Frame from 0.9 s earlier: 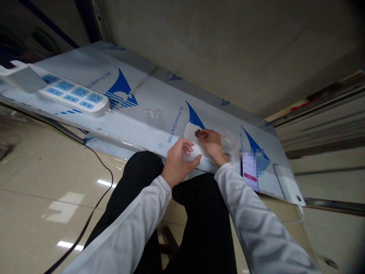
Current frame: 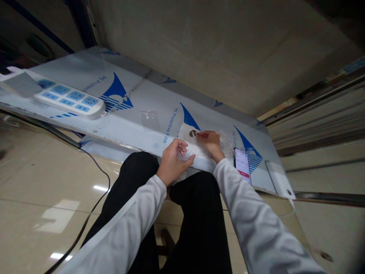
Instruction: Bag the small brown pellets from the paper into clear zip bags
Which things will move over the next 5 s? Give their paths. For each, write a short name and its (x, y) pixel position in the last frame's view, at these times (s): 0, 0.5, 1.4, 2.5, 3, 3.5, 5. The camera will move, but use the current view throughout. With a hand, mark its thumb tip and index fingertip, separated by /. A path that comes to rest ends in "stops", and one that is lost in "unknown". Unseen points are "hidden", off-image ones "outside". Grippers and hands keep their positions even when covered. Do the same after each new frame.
clear zip bag: (182, 155) (184, 157) (191, 159) (185, 154) (188, 154) (187, 155) (190, 167)
left hand: (193, 156)/(186, 147) (195, 161)/(190, 150) (194, 155)/(189, 155) (185, 143)/(185, 144) (189, 146)/(190, 146) (189, 148)/(191, 146) (194, 158)/(190, 160)
right hand: (200, 137)/(199, 135) (189, 161)/(186, 158) (201, 153)/(199, 153) (196, 136)/(195, 135) (200, 149)/(198, 147) (197, 155)/(190, 154) (200, 162)/(198, 161)

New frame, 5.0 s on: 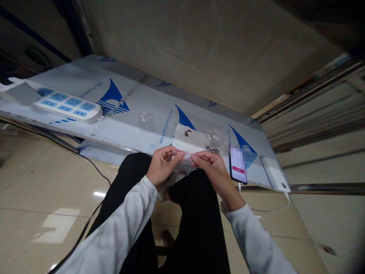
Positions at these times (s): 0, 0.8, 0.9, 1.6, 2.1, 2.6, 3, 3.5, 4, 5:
clear zip bag: (185, 164) (188, 169) (189, 171) (207, 166) (212, 163) (217, 161) (221, 159) stops
clear zip bag: (146, 121) (146, 121) (146, 121) (146, 121) (146, 121) (142, 121) (173, 155) (189, 178) (194, 180) (171, 153)
left hand: (186, 154)/(183, 157) (193, 161)/(192, 163) (194, 161)/(193, 163) (192, 153)/(194, 156) (156, 133)/(168, 144) (144, 135)/(157, 146) (174, 147)/(171, 148) (187, 176)/(184, 177) (186, 167)/(180, 176) (183, 154)/(177, 146)
right hand: (191, 157)/(191, 157) (194, 163)/(194, 164) (196, 165)/(194, 164) (216, 154)/(216, 155) (197, 121)/(196, 115) (150, 116)/(149, 117) (175, 156)/(172, 153) (189, 179)/(182, 173) (202, 187)/(198, 178) (191, 132)/(186, 130)

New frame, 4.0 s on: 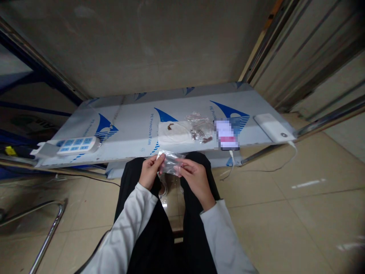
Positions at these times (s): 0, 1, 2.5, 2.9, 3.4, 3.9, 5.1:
clear zip bag: (171, 164) (147, 149) (148, 147) (147, 147) (146, 148) (146, 162) (153, 210)
small brown pellets: (171, 126) (169, 127) (153, 128) (170, 128) (154, 129) hidden hidden
left hand: (163, 156)/(164, 165) (159, 147)/(154, 143) (157, 145)/(153, 142) (157, 144)/(152, 141) (156, 145)/(151, 141) (160, 163)/(152, 154) (151, 192)/(155, 183)
right hand: (177, 167)/(175, 161) (172, 125)/(168, 125) (152, 137)/(152, 137) (169, 129)/(169, 129) (156, 132)/(156, 131) (150, 167)/(148, 166) (156, 193)/(160, 187)

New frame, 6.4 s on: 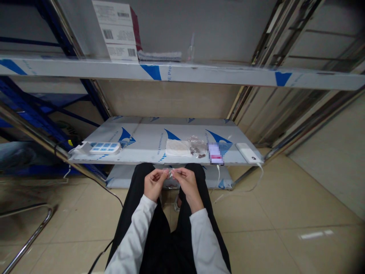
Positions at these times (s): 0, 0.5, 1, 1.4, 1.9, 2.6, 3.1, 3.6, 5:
clear zip bag: (171, 178) (170, 177) (172, 177) (195, 145) hidden hidden hidden hidden hidden
bunch of filled clear zip bags: (196, 147) (196, 147) (196, 147) (196, 147) (196, 147) (198, 140) (168, 131) (142, 146) (145, 143)
left hand: (169, 172)/(168, 173) (165, 169)/(165, 173) (172, 176)/(170, 180) (155, 180)/(153, 173) (146, 176)/(142, 169) (140, 176)/(137, 169) (137, 176)/(135, 169) stops
right hand: (171, 171)/(172, 172) (175, 169)/(174, 173) (176, 167)/(175, 169) (192, 147)/(193, 146) (195, 146)/(196, 139) (198, 132)/(199, 131) (171, 123)/(173, 125) (147, 140)/(152, 138) unknown

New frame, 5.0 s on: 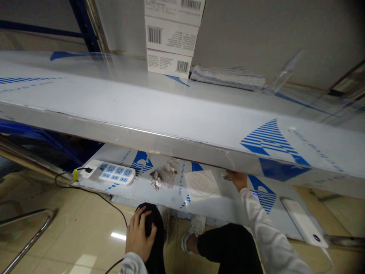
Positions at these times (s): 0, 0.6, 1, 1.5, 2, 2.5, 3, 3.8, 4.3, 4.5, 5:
clear zip bag: hidden hidden hidden (190, 247) (190, 250) (195, 243) (199, 236) (189, 229) (182, 230) (184, 232) (184, 238)
left hand: (151, 223)/(150, 213) (150, 223)/(148, 213) (151, 221)/(150, 213) (150, 228)/(150, 216) (164, 185)/(158, 180) unknown

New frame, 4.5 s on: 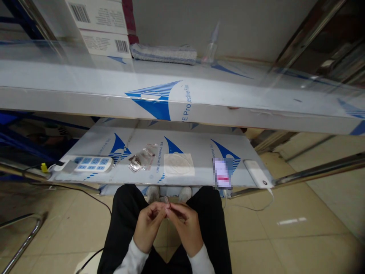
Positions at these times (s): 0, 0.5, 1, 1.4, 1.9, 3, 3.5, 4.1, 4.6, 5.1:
clear zip bag: (167, 203) (170, 207) (171, 206) (170, 209) (182, 193) hidden (192, 154) hidden hidden (197, 155)
left hand: (168, 207)/(169, 208) (166, 214)/(163, 220) (168, 214)/(164, 221) (165, 206)/(161, 217) (140, 204)/(140, 203) (131, 204)/(126, 193) stops
right hand: (168, 210)/(164, 206) (179, 208)/(175, 207) (182, 212)/(176, 199) (164, 236)/(173, 200) (178, 194)/(182, 183) (181, 163)/(176, 160) (189, 158)/(189, 149) (173, 161)/(171, 165) (175, 163)/(172, 163) (194, 158)/(199, 146)

